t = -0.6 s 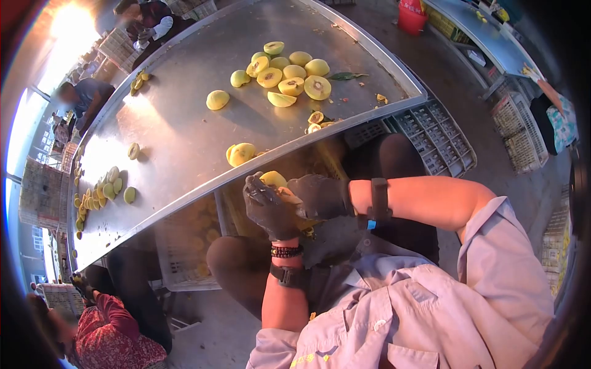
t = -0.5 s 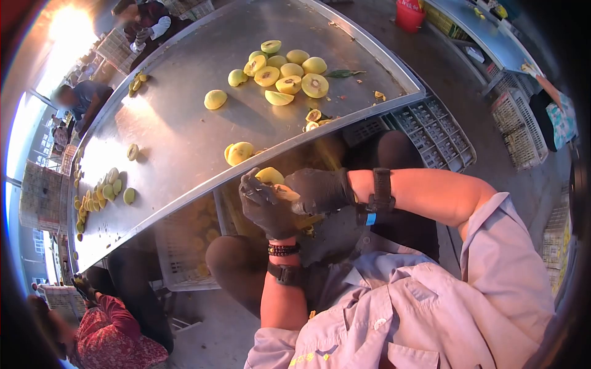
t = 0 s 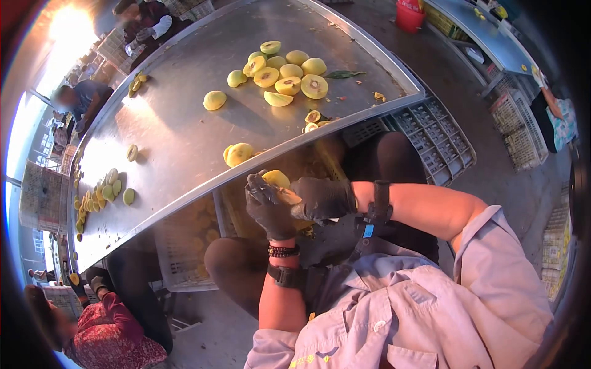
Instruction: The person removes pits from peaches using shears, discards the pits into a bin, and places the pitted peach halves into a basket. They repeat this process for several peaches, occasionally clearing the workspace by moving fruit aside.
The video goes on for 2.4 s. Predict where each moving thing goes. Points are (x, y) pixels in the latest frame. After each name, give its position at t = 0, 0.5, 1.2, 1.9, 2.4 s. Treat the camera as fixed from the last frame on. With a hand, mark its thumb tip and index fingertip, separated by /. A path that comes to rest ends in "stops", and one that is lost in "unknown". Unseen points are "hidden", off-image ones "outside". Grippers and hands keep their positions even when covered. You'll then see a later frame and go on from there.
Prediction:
yellow peach half: (275, 180) (288, 188) (279, 191) (188, 225) hidden
pitting shears: (289, 196) (299, 204) (289, 209) (317, 212) (270, 112)
left hand: (259, 180)/(263, 173) (270, 181)/(281, 178) (270, 189)/(266, 179) (207, 241)/(211, 221) (215, 200)/(232, 187)
right hand: (291, 214)/(300, 213) (296, 221)/(302, 221) (290, 225)/(290, 225) (316, 219)/(314, 212) (275, 129)/(265, 110)

